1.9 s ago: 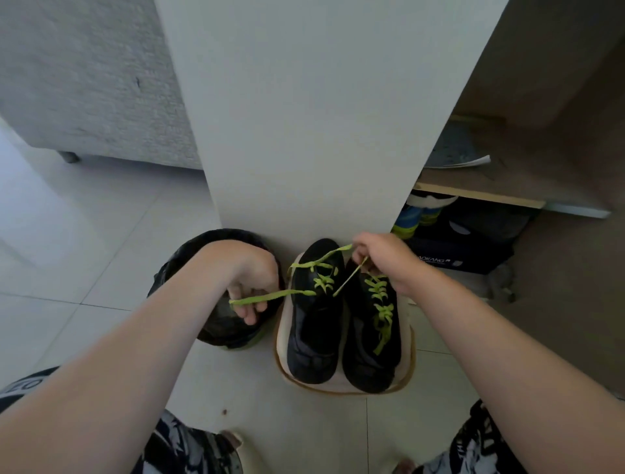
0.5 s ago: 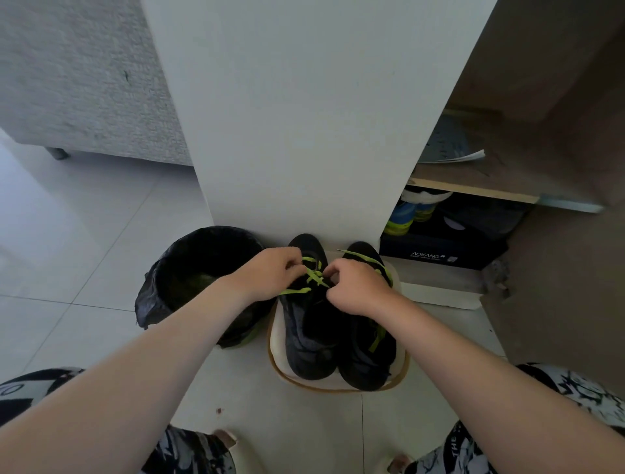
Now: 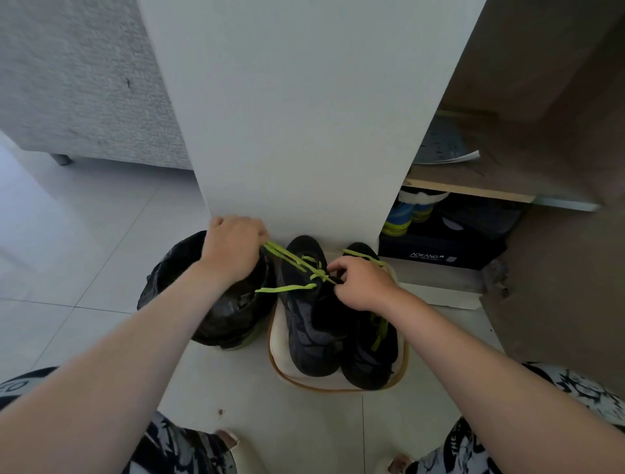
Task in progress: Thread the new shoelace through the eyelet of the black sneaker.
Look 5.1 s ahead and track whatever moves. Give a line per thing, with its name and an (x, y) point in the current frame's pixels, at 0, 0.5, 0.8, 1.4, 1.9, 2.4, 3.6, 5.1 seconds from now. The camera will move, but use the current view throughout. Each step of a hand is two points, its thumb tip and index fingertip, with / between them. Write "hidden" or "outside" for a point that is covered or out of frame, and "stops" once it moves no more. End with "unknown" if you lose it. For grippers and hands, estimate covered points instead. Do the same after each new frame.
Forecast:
left hand: (259, 238)/(267, 237) (304, 275)/(298, 283) (322, 278)/(322, 279) (295, 253)/(301, 259) (287, 234)/(292, 234) (311, 304)/(297, 242) (258, 235)/(244, 243) (283, 296)/(292, 273)
right hand: (335, 287)/(323, 267) (324, 290)/(324, 267) (317, 290)/(321, 266) (331, 286)/(318, 274) (321, 287)/(318, 275) (363, 268)/(352, 277) (356, 232)/(368, 238) (323, 281)/(319, 279)

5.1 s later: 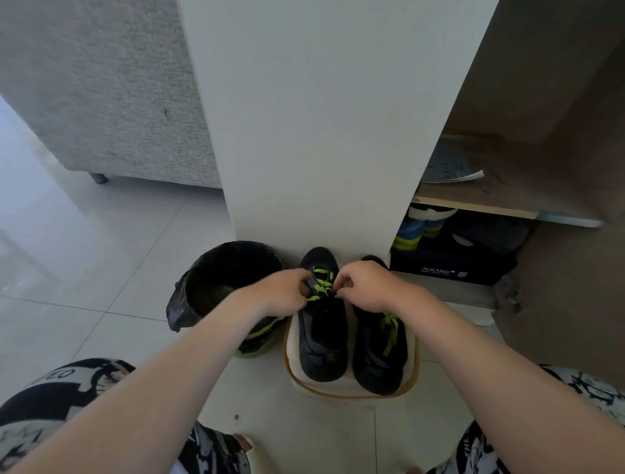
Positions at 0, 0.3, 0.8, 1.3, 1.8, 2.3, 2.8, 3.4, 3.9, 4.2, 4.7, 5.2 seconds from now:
left hand: (300, 301)/(309, 281) (285, 313)/(281, 320) (297, 322)/(290, 325) (284, 167)/(279, 184) (311, 84)/(322, 118) (293, 266)/(275, 277) (315, 287)/(325, 282) (304, 280)/(306, 281) (329, 299)/(311, 284) (321, 304)/(310, 282) (316, 303)/(314, 270) (321, 307)/(322, 267)
right hand: (337, 288)/(333, 287) (363, 260)/(350, 261) (359, 236)/(350, 226) (361, 190)/(344, 201) (364, 110)/(371, 144) (393, 250)/(375, 266) (327, 308)/(327, 287) (331, 301)/(324, 279) (322, 282)/(324, 284) (323, 276)/(323, 284) (314, 277)/(324, 280) (323, 277)/(329, 286)

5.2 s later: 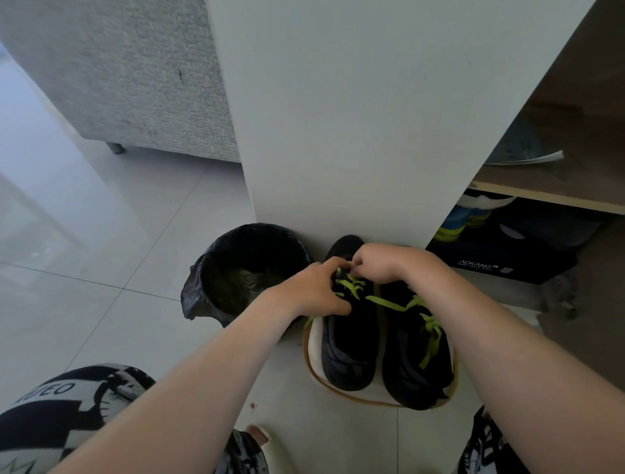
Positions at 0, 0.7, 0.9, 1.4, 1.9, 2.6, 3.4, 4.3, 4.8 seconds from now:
left hand: (350, 307)/(352, 260) (357, 306)/(347, 266) (354, 308)/(343, 266) (350, 269)/(348, 265) (347, 258)/(350, 259) (341, 270)/(348, 254) (335, 256)/(342, 250) (328, 255)/(336, 251) (337, 264)/(327, 274)
right hand: (352, 271)/(358, 282) (345, 272)/(351, 274) (355, 252)/(356, 263) (370, 246)/(361, 248) (357, 264)/(369, 274) (364, 265)/(375, 273) (342, 269)/(350, 257) (356, 269)/(343, 253) (352, 265)/(339, 255)

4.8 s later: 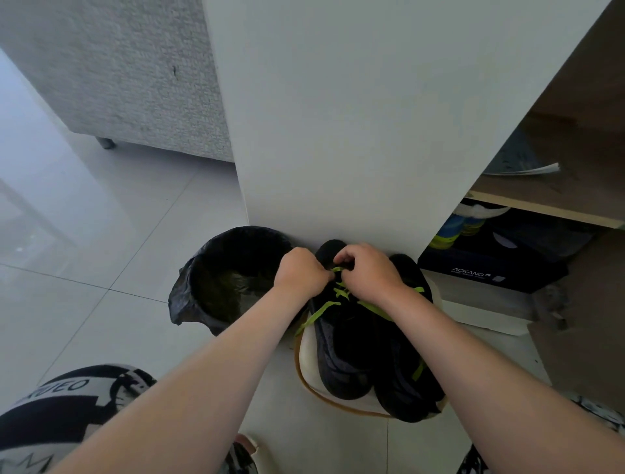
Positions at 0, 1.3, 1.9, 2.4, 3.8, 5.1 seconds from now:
neon green shoelace: (339, 289) (338, 288) (336, 284) (347, 284) (355, 277) (342, 291)
left hand: (331, 271)/(320, 281) (334, 313)/(326, 274) (332, 314)/(334, 289) (344, 303)/(336, 287) (356, 248)/(364, 254) (298, 230)/(303, 255)
right hand: (346, 272)/(333, 261) (357, 309)/(347, 266) (354, 306)/(354, 304) (354, 299)/(364, 304) (367, 230)/(370, 223) (388, 286)/(391, 285)

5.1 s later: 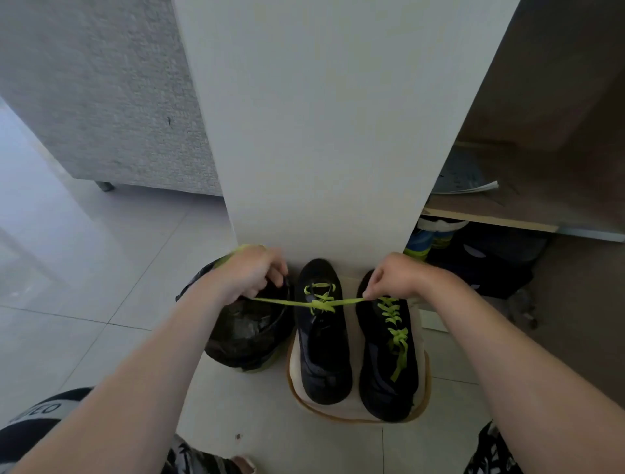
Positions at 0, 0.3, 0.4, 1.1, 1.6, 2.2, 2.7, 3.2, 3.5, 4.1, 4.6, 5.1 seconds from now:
neon green shoelace: (321, 303) (323, 301) (322, 301) (324, 305) (323, 295) (322, 295) (323, 290) (324, 290) (321, 289) (320, 288) (328, 294) (324, 292)
left hand: (279, 251)/(285, 272) (302, 296)/(287, 314) (293, 297)/(274, 313) (310, 324)/(302, 323) (325, 250)/(323, 264) (320, 271)/(326, 286) (326, 269)/(330, 284) (327, 276)/(333, 290) (328, 274)/(336, 287) (327, 278)/(333, 291) (320, 285)/(317, 294) (315, 276)/(320, 259)
right hand: (362, 296)/(365, 295) (361, 258)/(361, 267) (359, 253)/(361, 265) (340, 292)/(340, 299) (312, 273)/(313, 276) (362, 280)/(361, 294) (330, 266)/(319, 271) (337, 276)/(322, 274) (336, 288)/(318, 277) (322, 294)/(316, 286) (318, 282)/(316, 279) (319, 273)/(321, 280)

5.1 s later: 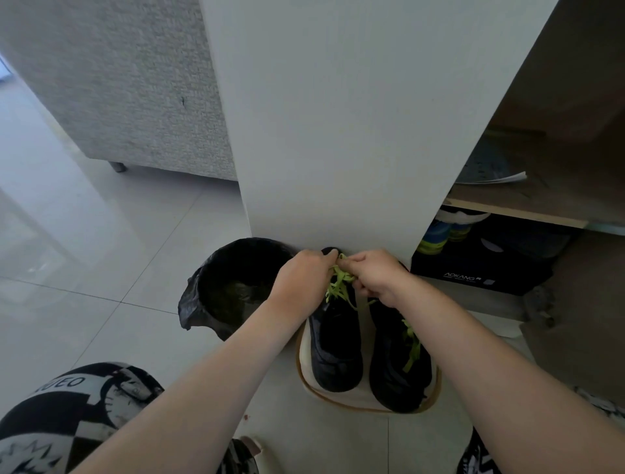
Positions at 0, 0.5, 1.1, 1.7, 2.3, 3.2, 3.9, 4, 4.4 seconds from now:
neon green shoelace: (339, 281) (339, 285) (339, 282) (333, 287) (335, 294) (336, 304) (340, 300) (337, 301) (334, 293)
left hand: (331, 264)/(336, 247) (330, 278)/(333, 290) (342, 274)/(337, 265) (294, 259)/(300, 274) (312, 278)/(317, 293) (316, 288)/(320, 289) (336, 327)/(323, 298) (331, 325)/(323, 295) (338, 307)/(334, 282)
right hand: (334, 261)/(335, 268) (333, 272)/(341, 282) (338, 265)/(337, 277) (361, 281)/(365, 292) (364, 298)/(370, 302) (340, 307)/(340, 308) (334, 308)/(346, 290) (334, 308)/(344, 291) (344, 295)/(345, 280)

